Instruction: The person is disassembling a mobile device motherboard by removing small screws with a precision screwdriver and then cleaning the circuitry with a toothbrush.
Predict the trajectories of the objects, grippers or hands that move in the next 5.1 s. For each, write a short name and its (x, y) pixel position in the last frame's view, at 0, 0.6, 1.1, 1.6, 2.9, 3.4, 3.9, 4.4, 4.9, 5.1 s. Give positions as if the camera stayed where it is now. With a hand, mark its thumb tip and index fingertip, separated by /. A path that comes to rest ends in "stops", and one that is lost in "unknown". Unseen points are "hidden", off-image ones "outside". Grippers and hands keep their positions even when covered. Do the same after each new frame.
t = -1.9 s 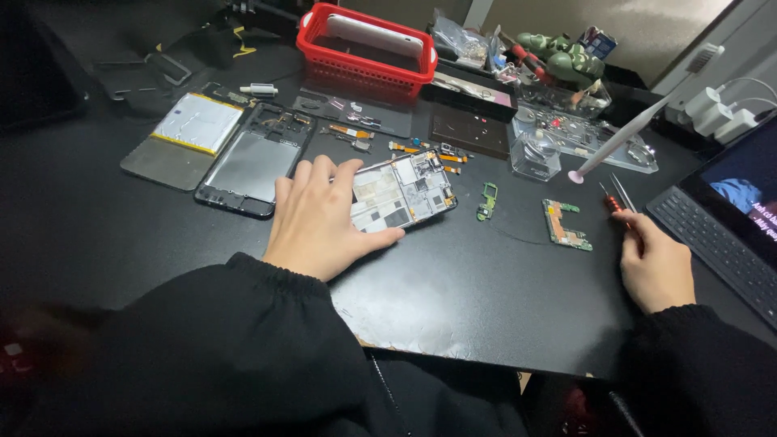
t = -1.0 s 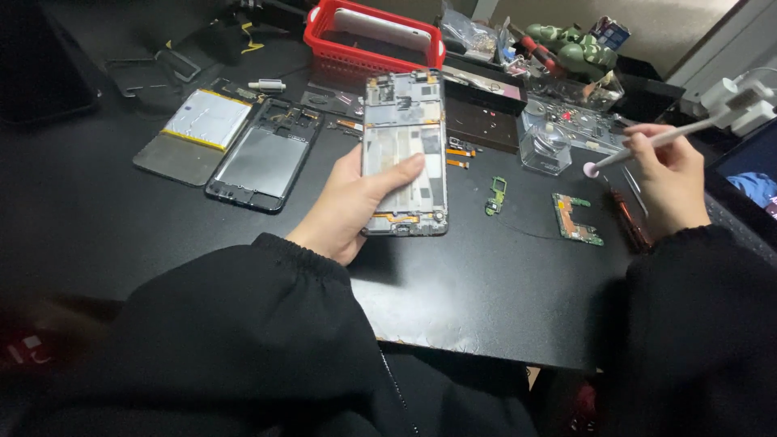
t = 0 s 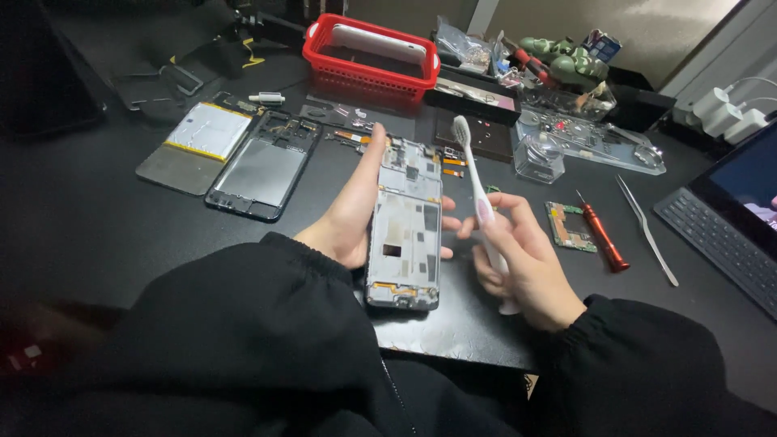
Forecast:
silver phone mid-frame chassis: (407, 221) (403, 223) (399, 217) (399, 210) (399, 218) (398, 216) (396, 204) (389, 196) stops
pink and white toothbrush: (483, 209) (455, 220) (450, 222) (455, 214) (457, 218) (466, 213) (467, 215) (468, 213) (475, 209) (481, 203)
left hand: (375, 125)/(451, 184) (378, 148)/(424, 153) (352, 133)/(407, 132) (377, 136)/(421, 155) (377, 138)/(428, 139) (376, 143)/(420, 132) (362, 140)/(398, 153) (344, 134)/(386, 149) (347, 133)/(388, 149) (351, 134)/(390, 153)
right hand: (483, 218)/(478, 205) (451, 243)/(445, 206) (445, 249)/(444, 208) (462, 230)/(453, 202) (462, 239)/(455, 205) (471, 234)/(467, 200) (467, 235)/(463, 198) (471, 235)/(467, 198) (476, 230)/(473, 194) (481, 225)/(481, 189)

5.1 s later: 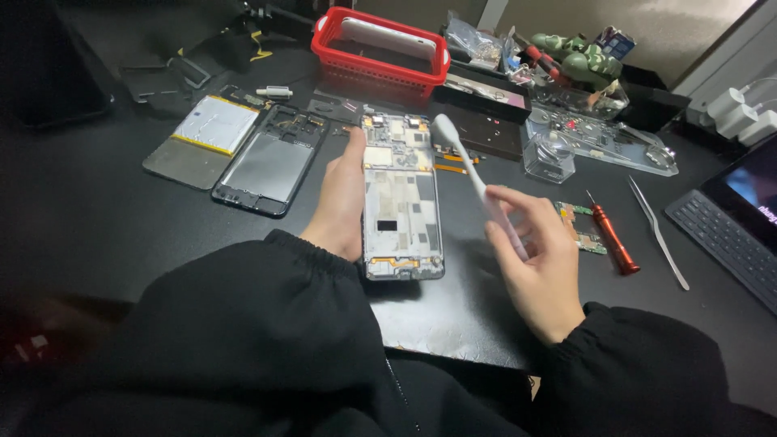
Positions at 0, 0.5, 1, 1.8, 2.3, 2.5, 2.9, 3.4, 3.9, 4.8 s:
silver phone mid-frame chassis: (401, 194) (393, 192) (395, 188) (399, 187) (391, 187) (390, 186) (389, 186) (389, 184) (391, 180) (385, 164)
pink and white toothbrush: (490, 203) (477, 214) (473, 220) (468, 204) (469, 204) (456, 214) (452, 214) (455, 209) (462, 204) (446, 213)
left hand: (360, 131)/(399, 150) (350, 130)/(389, 147) (351, 128)/(395, 147) (356, 128)/(396, 142) (346, 130)/(386, 141) (345, 127)/(385, 140) (345, 126)/(387, 139) (342, 124)/(384, 137) (349, 140)/(391, 129) (345, 118)/(383, 116)
right hand: (490, 225)/(491, 189) (475, 235)/(471, 201) (474, 236)/(462, 204) (479, 236)/(469, 195) (476, 228)/(469, 197) (465, 235)/(454, 206) (461, 240)/(450, 207) (470, 233)/(458, 204) (480, 232)/(475, 211) (465, 235)/(454, 212)

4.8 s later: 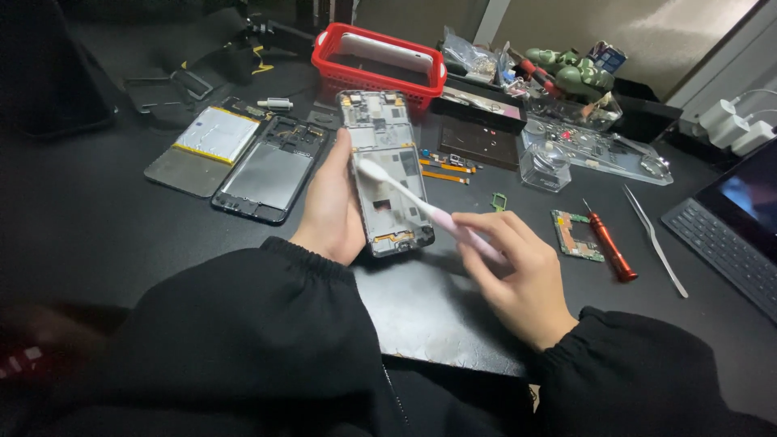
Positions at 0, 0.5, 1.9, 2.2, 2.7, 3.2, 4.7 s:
silver phone mid-frame chassis: (384, 172) (361, 162) (376, 153) (359, 146) (343, 147) (342, 143) (343, 137)
pink and white toothbrush: (444, 221) (448, 225) (454, 229) (458, 226) (462, 221) (451, 226) (454, 222)
left hand: (345, 128)/(382, 126) (314, 121)/(351, 119) (328, 127)/(364, 122) (311, 126)/(349, 120) (299, 137)/(328, 121) (301, 136)/(328, 119) (301, 130)/(326, 110)
right hand: (463, 242)/(453, 219) (467, 242)/(456, 217) (478, 249)/(466, 228) (481, 247)/(472, 227) (484, 244)/(480, 225) (477, 247)/(473, 230) (477, 243)/(470, 226)

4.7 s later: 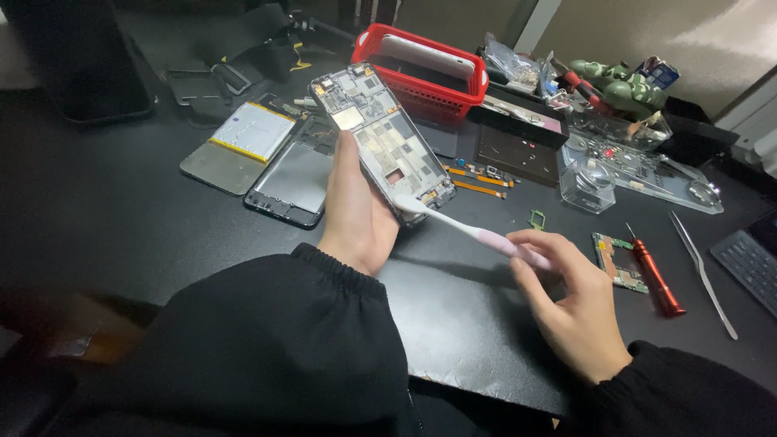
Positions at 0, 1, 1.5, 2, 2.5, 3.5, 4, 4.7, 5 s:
silver phone mid-frame chassis: (382, 143) (444, 160) (393, 136) (372, 134) (374, 134) (382, 136) (383, 135) (392, 137) (396, 137)
pink and white toothbrush: (492, 239) (498, 216) (489, 228) (496, 223) (490, 229) (483, 228) (489, 226) (488, 223) (503, 212)
left hand: (342, 134)/(367, 114) (375, 125)/(459, 126) (345, 122)/(404, 98) (331, 125)/(383, 99) (332, 126)/(378, 98) (343, 120)/(397, 98) (342, 123)/(397, 101) (353, 123)/(406, 102) (357, 123)/(406, 100)
right hand: (515, 264)/(509, 245) (516, 262)/(515, 219) (519, 265)/(510, 230) (529, 256)/(519, 228) (525, 265)/(518, 233) (516, 267)/(509, 234) (520, 263)/(515, 229) (518, 263)/(517, 228) (525, 257)/(529, 221)

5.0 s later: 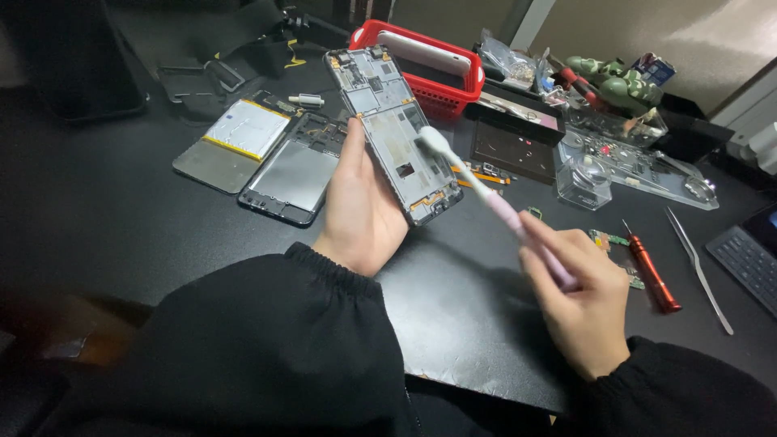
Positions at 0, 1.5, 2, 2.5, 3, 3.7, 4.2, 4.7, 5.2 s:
silver phone mid-frame chassis: (393, 134) (400, 136) (415, 140) (422, 139) (428, 142) (452, 153) (452, 154) (451, 158) (452, 163)
pink and white toothbrush: (501, 209) (475, 227) (498, 209) (489, 218) (499, 211) (506, 203) (507, 206) (500, 210) (506, 207)
left hand: (354, 119)/(403, 96) (364, 119)/(421, 107) (386, 119)/(427, 115) (398, 120)/(419, 114) (407, 124)/(420, 110) (430, 134)/(447, 116) (430, 132)/(447, 117) (430, 136)/(443, 115) (432, 138)/(444, 121)
right hand: (524, 254)/(527, 218) (499, 273)/(498, 240) (516, 258)/(521, 221) (506, 270)/(508, 233) (514, 263)/(517, 227) (521, 262)/(527, 226) (516, 260)/(521, 224) (513, 265)/(520, 229) (518, 259)/(521, 223)

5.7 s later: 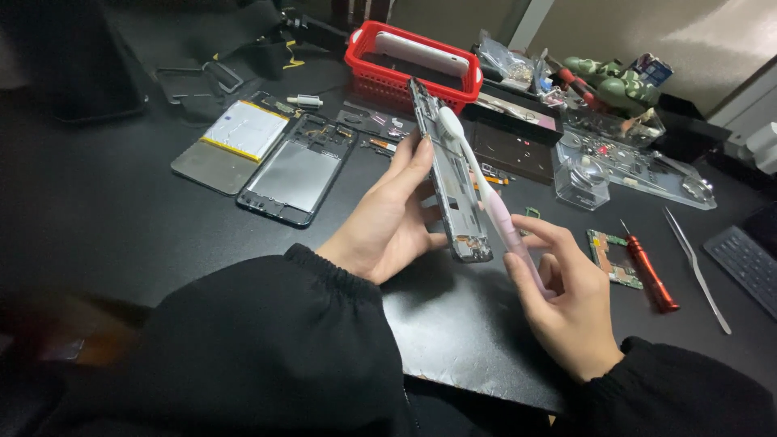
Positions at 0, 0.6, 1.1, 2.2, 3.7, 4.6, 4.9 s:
silver phone mid-frame chassis: (450, 169) (460, 177) (465, 183) (452, 168) (390, 147) (397, 149) (435, 171)
pink and white toothbrush: (498, 210) (503, 208) (520, 200) (518, 202) (494, 219) (496, 216) (505, 212)
left hand: (430, 145)/(443, 130) (446, 152)/(463, 143) (453, 158)/(472, 155) (420, 130)/(478, 149) (355, 140)/(368, 122) (366, 144)/(377, 131) (402, 153)/(417, 141)
right hand: (512, 260)/(515, 224) (517, 260)/(520, 224) (531, 240)/(532, 214) (520, 249)/(528, 219) (512, 263)/(511, 232) (516, 261)/(512, 233) (521, 256)/(520, 227)

